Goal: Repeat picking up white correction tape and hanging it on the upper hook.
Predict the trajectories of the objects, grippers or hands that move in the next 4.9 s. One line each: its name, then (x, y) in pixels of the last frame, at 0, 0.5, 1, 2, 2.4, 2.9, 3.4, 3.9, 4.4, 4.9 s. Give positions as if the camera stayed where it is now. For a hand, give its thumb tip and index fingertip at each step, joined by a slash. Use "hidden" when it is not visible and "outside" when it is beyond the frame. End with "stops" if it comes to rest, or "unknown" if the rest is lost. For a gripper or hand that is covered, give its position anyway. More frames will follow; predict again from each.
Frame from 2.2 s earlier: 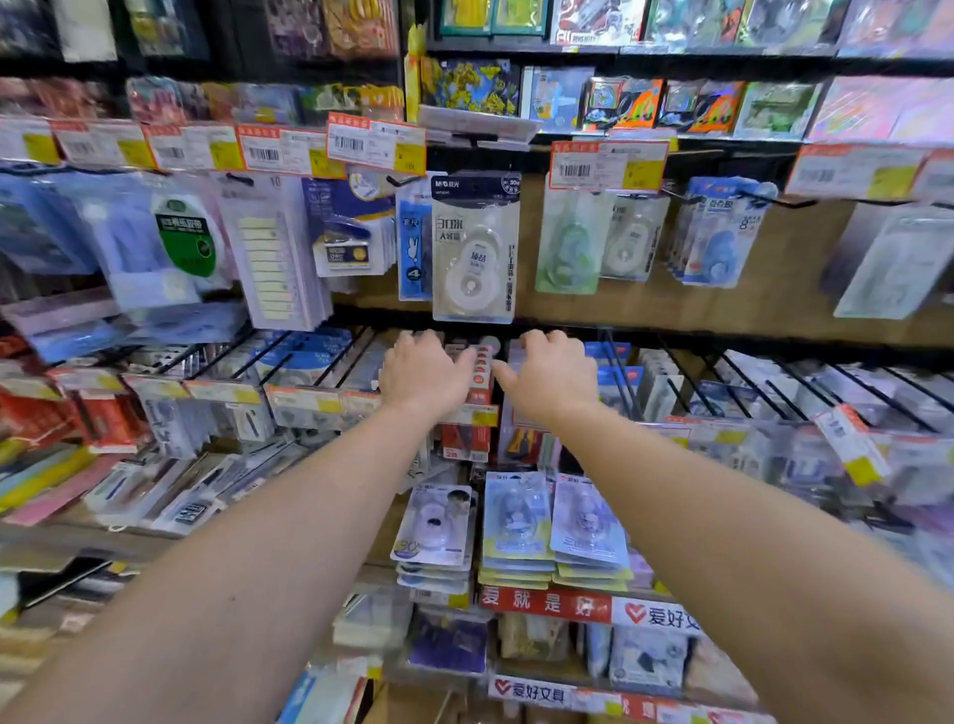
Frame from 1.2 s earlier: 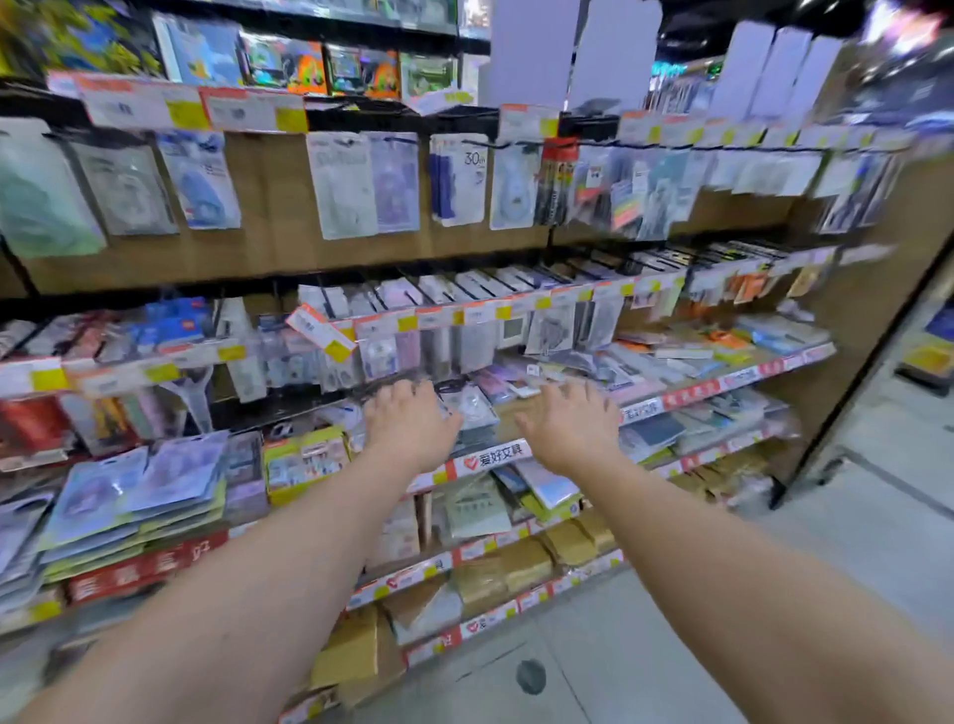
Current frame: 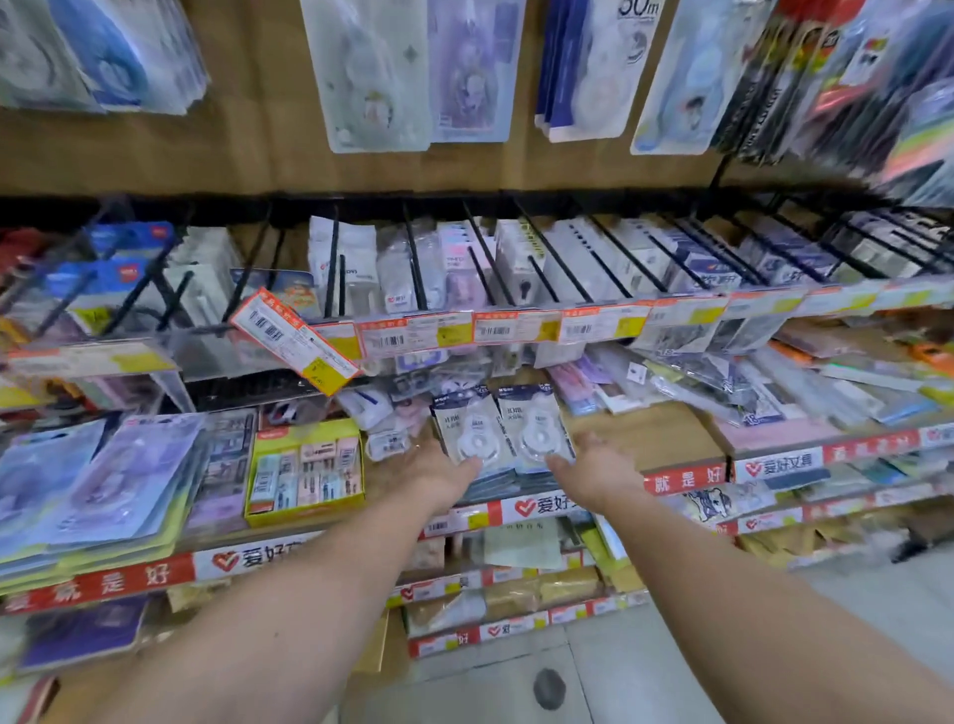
white correction tape pack: (534, 428) (534, 428) (547, 421) (28, 712) outside outside outside outside outside outside
white correction tape pack: (471, 433) (481, 428) (456, 446) outside outside outside outside outside outside outside
left hand: (482, 449)/(431, 438) (491, 427)/(461, 439) (465, 447)/(426, 458) outside outside outside outside outside outside outside
right hand: (549, 451)/(580, 443) (540, 427)/(561, 439) (550, 429)/(568, 426) (106, 656)/(151, 602) outside/(2, 408) outside outside outside outside/(49, 118) outside/(97, 89)

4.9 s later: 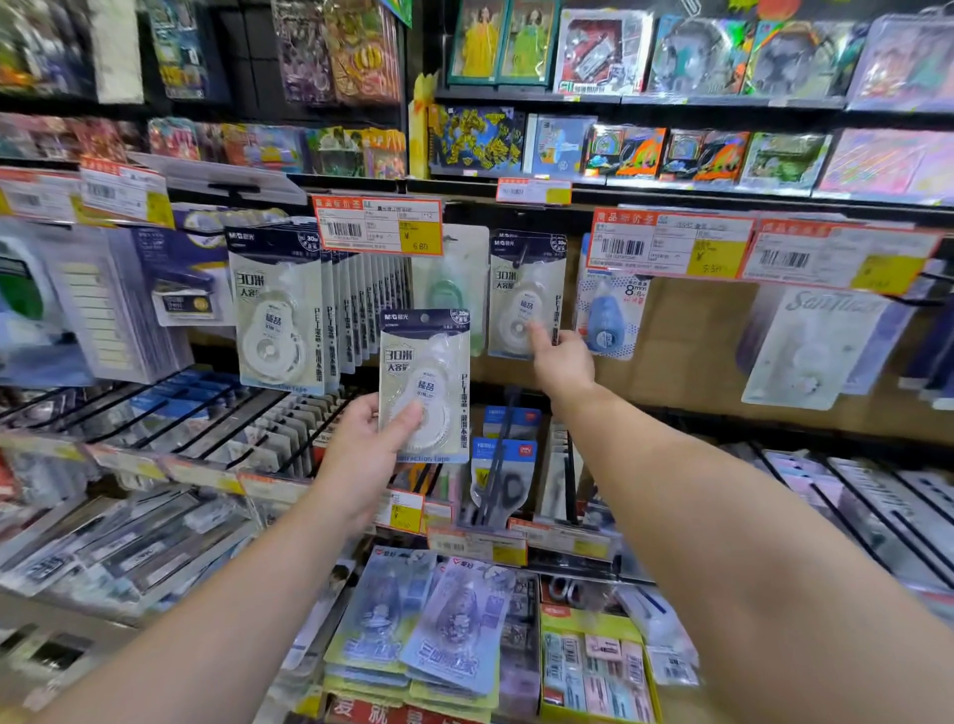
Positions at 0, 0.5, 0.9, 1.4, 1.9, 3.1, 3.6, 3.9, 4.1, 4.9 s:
white correction tape pack: (425, 385) (443, 376) (491, 363) (514, 340) (513, 329) (519, 316) stops
left hand: (422, 402)/(413, 393) (441, 397)/(429, 389) (479, 413)/(455, 370) (503, 387)/(477, 342) (496, 379)/(485, 362) (703, 500)/(669, 451) outside outside/(757, 687) outside/(762, 705) (803, 721)/outside
right hand: (534, 316)/(554, 332) (506, 368)/(495, 391) (502, 410)/(511, 409) (528, 382)/(540, 377) (528, 368)/(541, 370) (765, 488)/(792, 480) outside outside outside outside

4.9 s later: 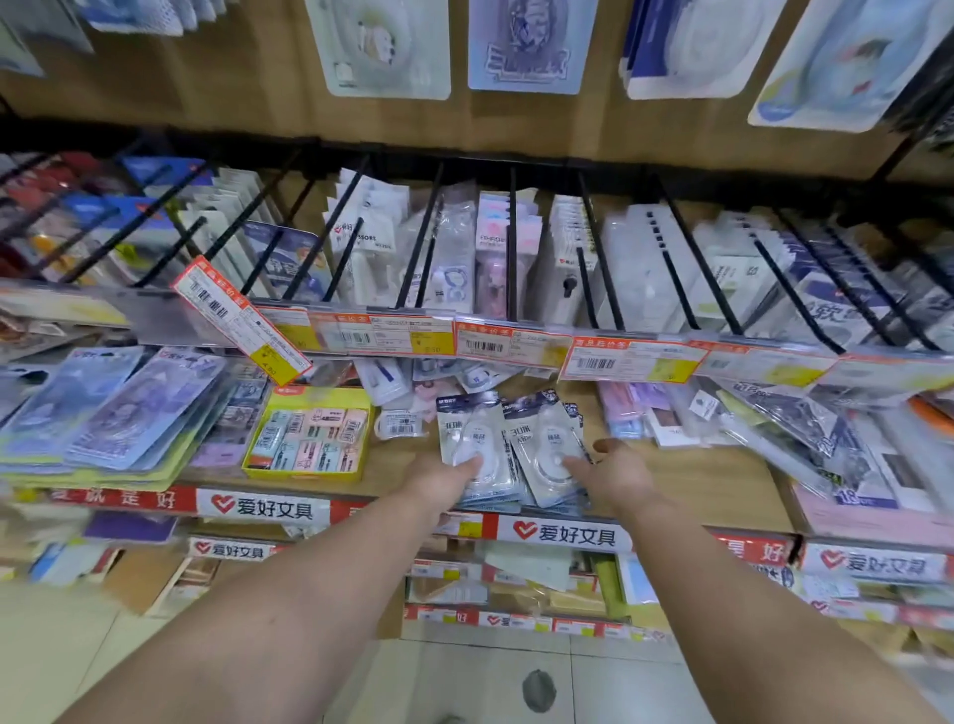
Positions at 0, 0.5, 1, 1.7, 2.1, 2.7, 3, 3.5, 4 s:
white correction tape pack: (547, 446) (528, 472) (286, 599) outside outside outside outside outside outside
white correction tape pack: (475, 445) (453, 463) (264, 539) outside outside outside outside outside outside
left hand: (481, 456)/(456, 470) (455, 485)/(445, 498) (251, 564)/(264, 555) outside outside outside outside outside outside
right hand: (563, 455)/(595, 447) (540, 490)/(552, 501) (330, 610)/(372, 591) outside outside outside outside outside outside

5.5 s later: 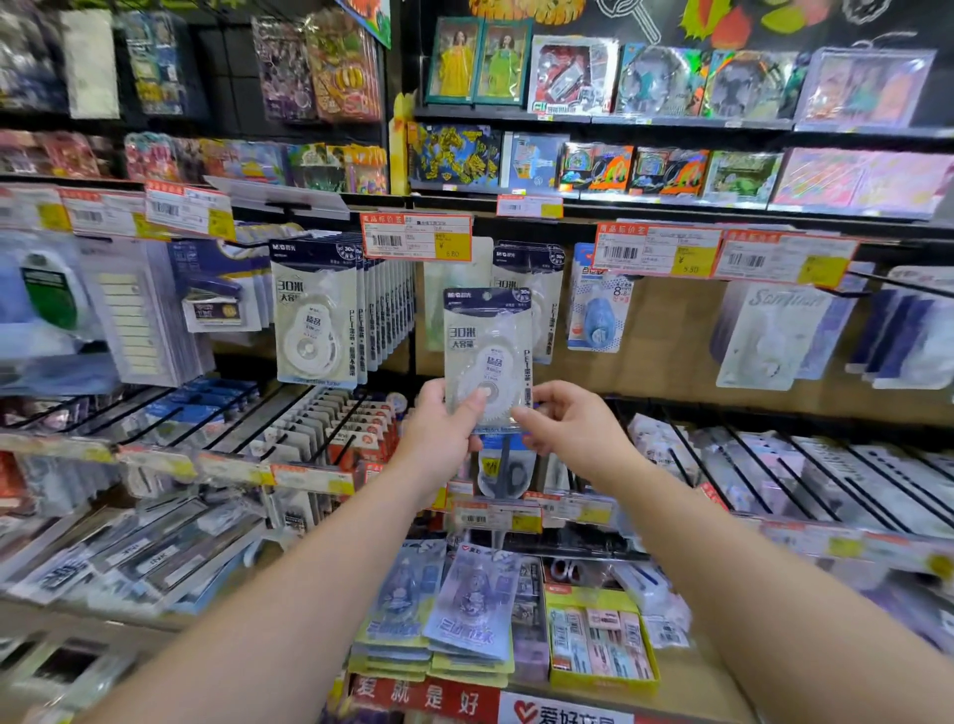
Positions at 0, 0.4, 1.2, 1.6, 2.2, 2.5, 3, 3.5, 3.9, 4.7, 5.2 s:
white correction tape pack: (487, 358) (515, 344) (522, 327) (522, 309) (523, 301) stops
left hand: (480, 385)/(472, 383) (502, 395)/(486, 361) (507, 376)/(488, 336) (504, 351)/(480, 345) (513, 353)/(494, 356) (508, 373)/(476, 369) (646, 468)/(602, 448) (820, 681)/(765, 646) (800, 681)/(739, 647) (802, 685)/(753, 691) (788, 694)/(768, 691)
right hand: (512, 404)/(518, 400) (534, 396)/(543, 388) (540, 374)/(547, 367) (535, 350)/(550, 337) (534, 343)/(547, 335) (542, 365)/(564, 348) (679, 479)/(712, 459) (910, 668)/(940, 654) (896, 690)/(911, 686) (866, 693)/(884, 694) (873, 712)/(878, 716)

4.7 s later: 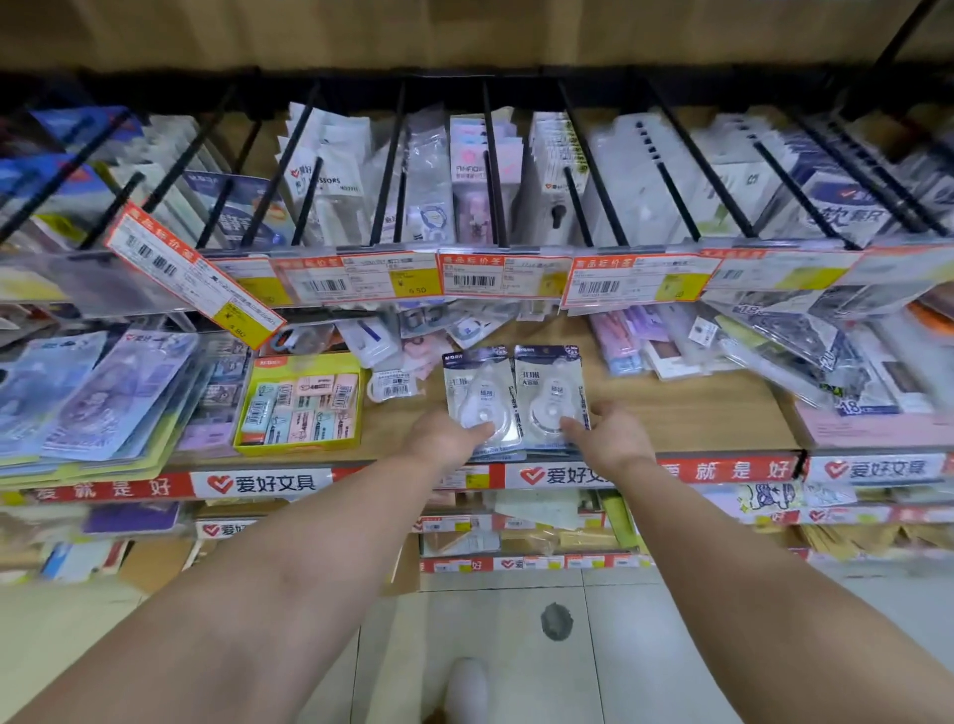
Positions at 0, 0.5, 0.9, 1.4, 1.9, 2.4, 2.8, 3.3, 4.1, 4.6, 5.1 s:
white correction tape pack: (550, 396) (555, 402) (505, 433) (247, 506) outside outside outside outside outside outside outside
white correction tape pack: (483, 400) (476, 404) (421, 420) (161, 468) outside outside outside outside outside outside outside
left hand: (497, 421)/(465, 428) (472, 433)/(461, 431) (410, 462)/(399, 439) (146, 535)/(158, 487) outside outside outside outside outside outside outside
right hand: (564, 416)/(596, 409) (557, 434)/(571, 433) (506, 475)/(521, 461) (247, 576)/(270, 539) outside outside outside outside outside outside outside

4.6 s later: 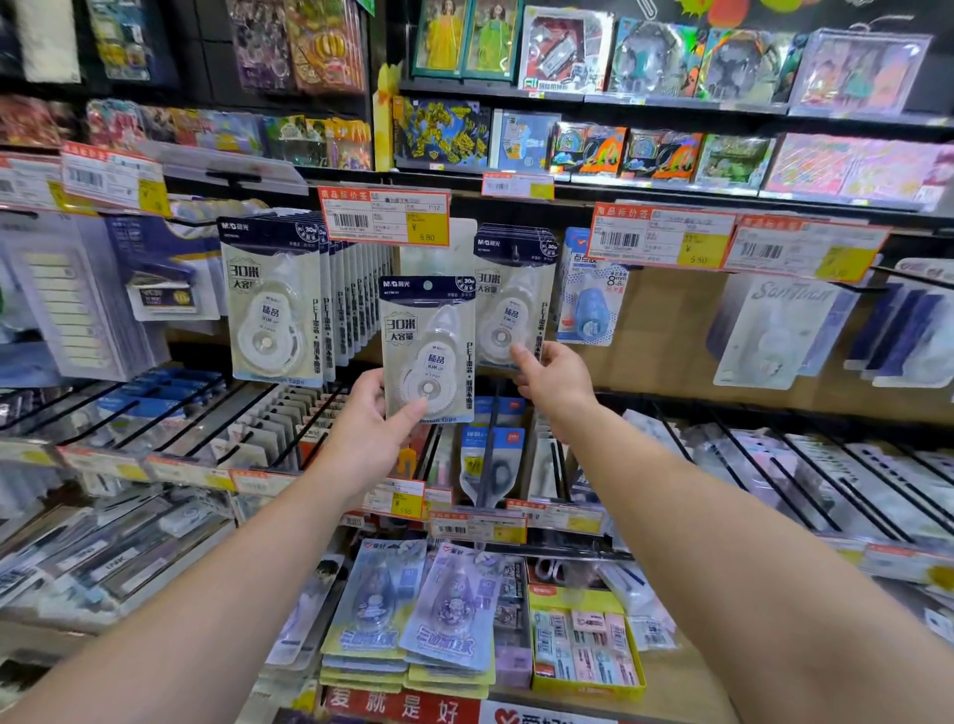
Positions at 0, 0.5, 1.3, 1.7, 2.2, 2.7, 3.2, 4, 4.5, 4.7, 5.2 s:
white correction tape pack: (428, 348) (450, 350) (512, 329) (510, 325) (509, 313) (509, 303) (506, 308) (506, 308) (506, 308) hidden hidden
left hand: (423, 398)/(406, 368) (441, 407)/(427, 375) (500, 390)/(484, 357) (499, 382)/(479, 348) (493, 357)/(473, 338) (493, 364)/(465, 336) (498, 410)/(460, 394) outside/(748, 662) (779, 697)/(721, 644) (780, 692)/(720, 677) (782, 694)/(720, 689)
right hand: (513, 342)/(517, 352) (524, 360)/(505, 393) (529, 396)/(539, 408) (529, 384)/(537, 399) (525, 359)/(540, 369) (524, 348)/(538, 373) (526, 410)/(565, 398) (871, 689)/(929, 679) (883, 720)/outside (863, 709)/(890, 710) (837, 692)/(862, 706)

